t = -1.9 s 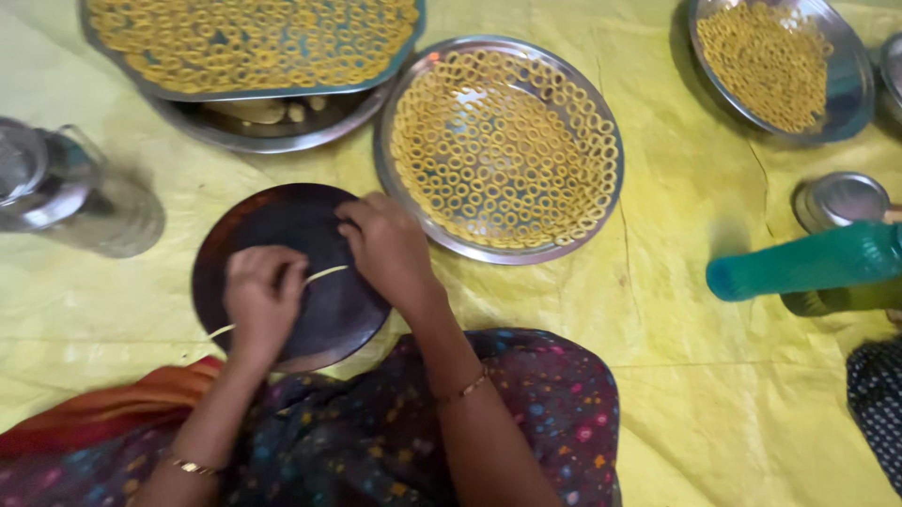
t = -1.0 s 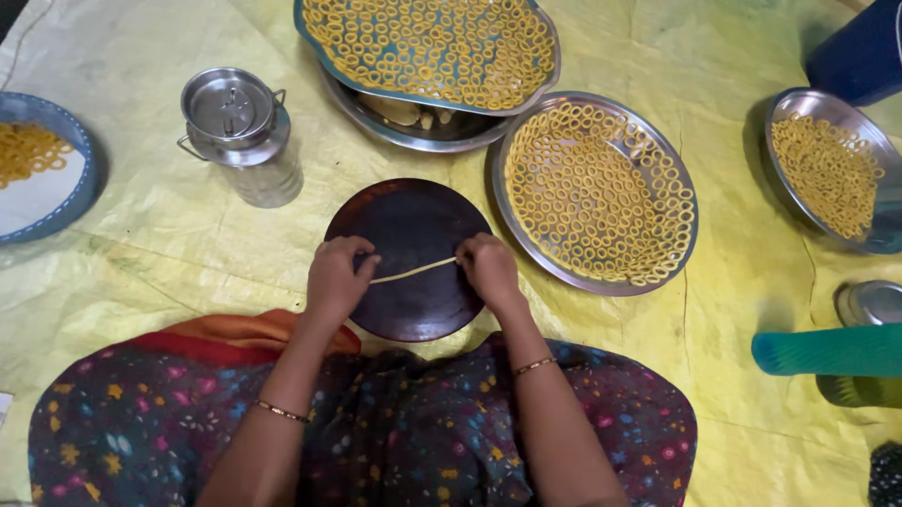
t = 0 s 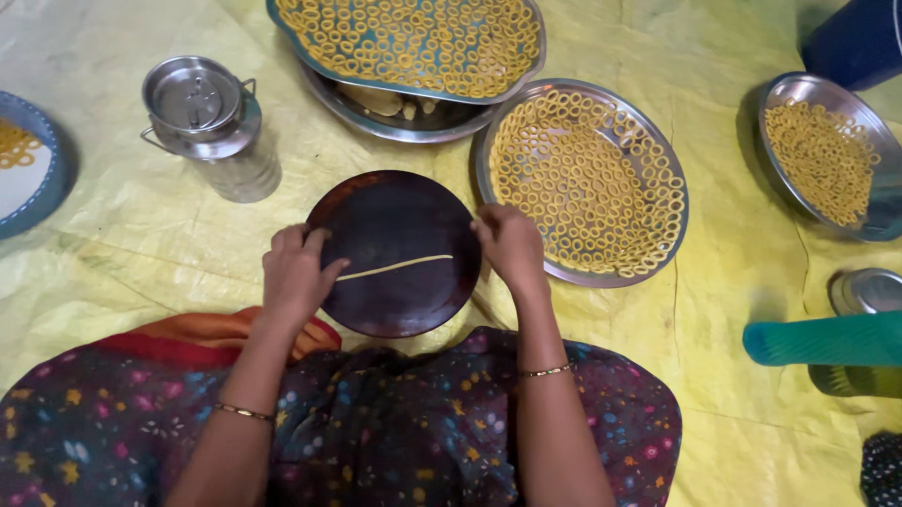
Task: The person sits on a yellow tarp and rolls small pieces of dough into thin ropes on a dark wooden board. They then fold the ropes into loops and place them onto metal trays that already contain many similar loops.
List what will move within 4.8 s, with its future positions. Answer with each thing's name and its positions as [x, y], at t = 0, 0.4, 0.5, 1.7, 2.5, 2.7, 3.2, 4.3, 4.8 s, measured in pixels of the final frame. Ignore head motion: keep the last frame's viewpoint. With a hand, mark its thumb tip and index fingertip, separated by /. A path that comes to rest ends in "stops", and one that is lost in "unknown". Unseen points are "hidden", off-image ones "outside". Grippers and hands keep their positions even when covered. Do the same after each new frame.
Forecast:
thin yellow dough rope: [390, 266] [377, 272] [385, 270] [406, 286] [402, 287] [387, 267] [392, 286] [380, 267] [399, 286]
left hand: [344, 264]/[326, 234] [469, 236]/[451, 190] [481, 239]/[466, 193] [493, 301]/[491, 251] [489, 304]/[488, 250] [480, 235]/[465, 189] [479, 296]/[471, 244] [463, 244]/[449, 197] [442, 285]/[431, 232]
right hand: [475, 224]/[481, 214] [502, 201]/[508, 191] [503, 199]/[508, 190] [499, 197]/[499, 188] [494, 200]/[499, 190] [494, 201]/[500, 192] [492, 202]/[498, 193] [472, 219]/[479, 203] [463, 224]/[474, 208]

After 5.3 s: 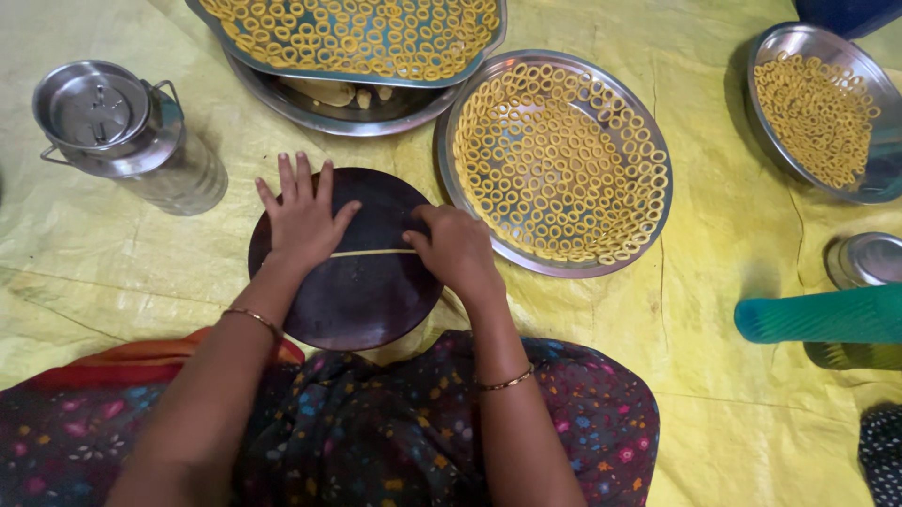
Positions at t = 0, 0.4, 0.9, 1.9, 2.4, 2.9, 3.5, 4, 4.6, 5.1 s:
thin yellow dough rope: [347, 253] [350, 292] [336, 249] [350, 254] [354, 282] [348, 282] [333, 288] [330, 290] [324, 281] [347, 258]
left hand: [358, 208]/[327, 164] [362, 313]/[349, 252] [327, 217]/[306, 167] [372, 224]/[349, 173] [377, 288]/[367, 230] [369, 294]/[363, 234] [283, 266]/[281, 241] [308, 276]/[304, 264] [373, 275]/[369, 268] [358, 252]/[366, 250]
right hand: [406, 236]/[418, 217] [398, 240]/[410, 217] [402, 244]/[413, 220] [402, 244]/[414, 223] [398, 246]/[409, 223] [413, 245]/[424, 232] [426, 285]/[420, 266] [425, 275]/[423, 268] [400, 256]/[396, 248] [398, 255]/[393, 243]

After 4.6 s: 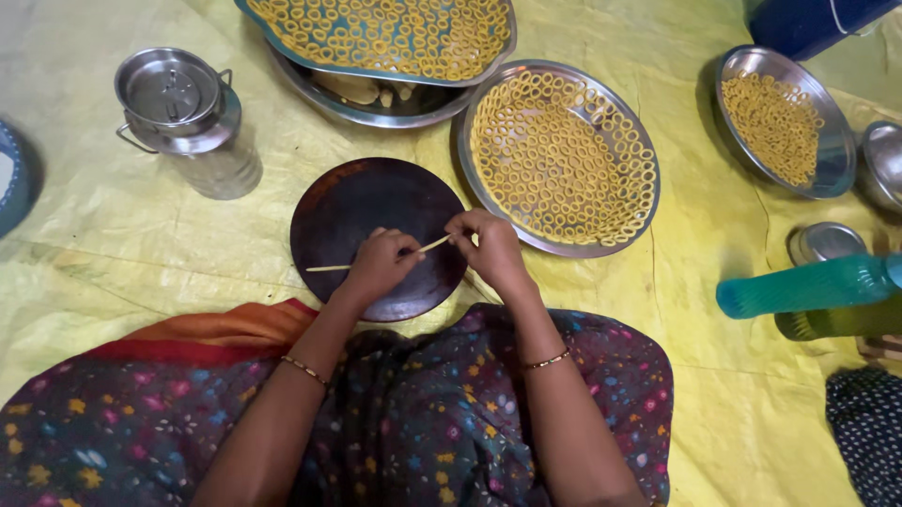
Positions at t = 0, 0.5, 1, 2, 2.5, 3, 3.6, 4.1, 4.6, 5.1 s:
thin yellow dough rope: [383, 261] [401, 230] [396, 228] [384, 254] [388, 256] [423, 236] stops
left hand: [421, 258]/[415, 253] [409, 237]/[414, 236] [411, 232]/[413, 236] [411, 242]/[413, 246] [411, 250]/[412, 252] [396, 242]/[389, 216] [411, 242]/[409, 244] [401, 234]/[408, 242] [413, 254]/[411, 252] [406, 246]/[410, 250]
right hand: [455, 237]/[453, 230] [452, 236]/[449, 225] [426, 245]/[423, 228] [424, 246]/[416, 229] [423, 251]/[422, 243] [427, 241]/[427, 217] [424, 241]/[419, 218] [420, 247]/[418, 231] [422, 249]/[418, 230] [422, 242]/[418, 229]

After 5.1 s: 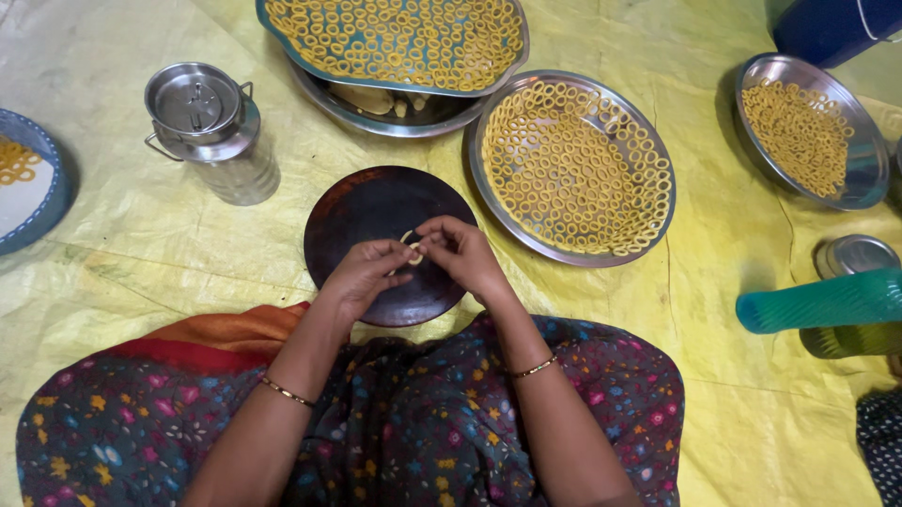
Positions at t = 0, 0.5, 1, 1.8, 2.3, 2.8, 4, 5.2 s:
small yellow dough loop: [414, 255] [409, 242] [404, 245] [390, 237] [384, 247] [381, 240] hidden hidden
round steel tray of dough loops: [572, 168] [572, 168] [571, 168] [564, 183] stops
left hand: [407, 251]/[412, 254] [402, 247]/[407, 250] [395, 238]/[401, 248] [382, 234]/[396, 238] [376, 229]/[385, 245] [372, 232]/[384, 243] [561, 271]/[560, 265] [582, 270]/[582, 271]
right hand: [424, 246]/[420, 233] [427, 239]/[424, 228] [515, 236]/[512, 230] [494, 228]/[492, 226] [465, 236]/[469, 223] [420, 298]/[423, 275] [409, 279]/[414, 274] [469, 236]/[501, 208]

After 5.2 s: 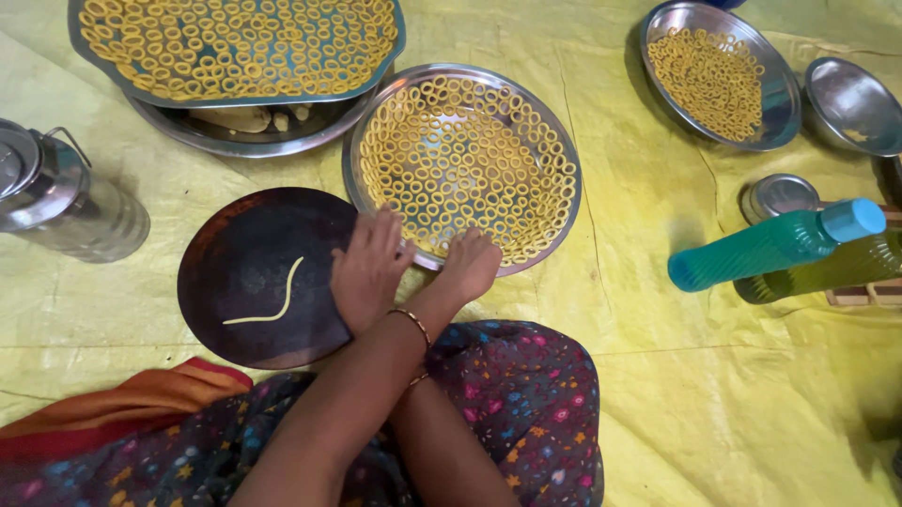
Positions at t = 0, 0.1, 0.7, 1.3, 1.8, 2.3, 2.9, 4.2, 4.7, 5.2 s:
thin yellow dough rope: [283, 310] [283, 310] [283, 310] [283, 310] [266, 310] [259, 312] [240, 287] [254, 285] [262, 272] [250, 272]
left hand: [486, 263]/[488, 263] [488, 262]/[489, 262] [483, 262]/[483, 264] [341, 225]/[341, 213] [212, 326]/[201, 305] [211, 321]/[207, 315] [191, 295]/[175, 281] [347, 258]/[325, 205] [215, 248]/[205, 252] [209, 271]/[203, 266]
right hand: [334, 253]/[364, 216] [348, 244]/[389, 207] [368, 240]/[416, 208] [347, 246]/[355, 226] [286, 264]/[273, 252] [282, 262]/[282, 258] [332, 257]/[331, 252] [331, 217]/[335, 206] [308, 263]/[308, 248] [297, 265]/[297, 260]

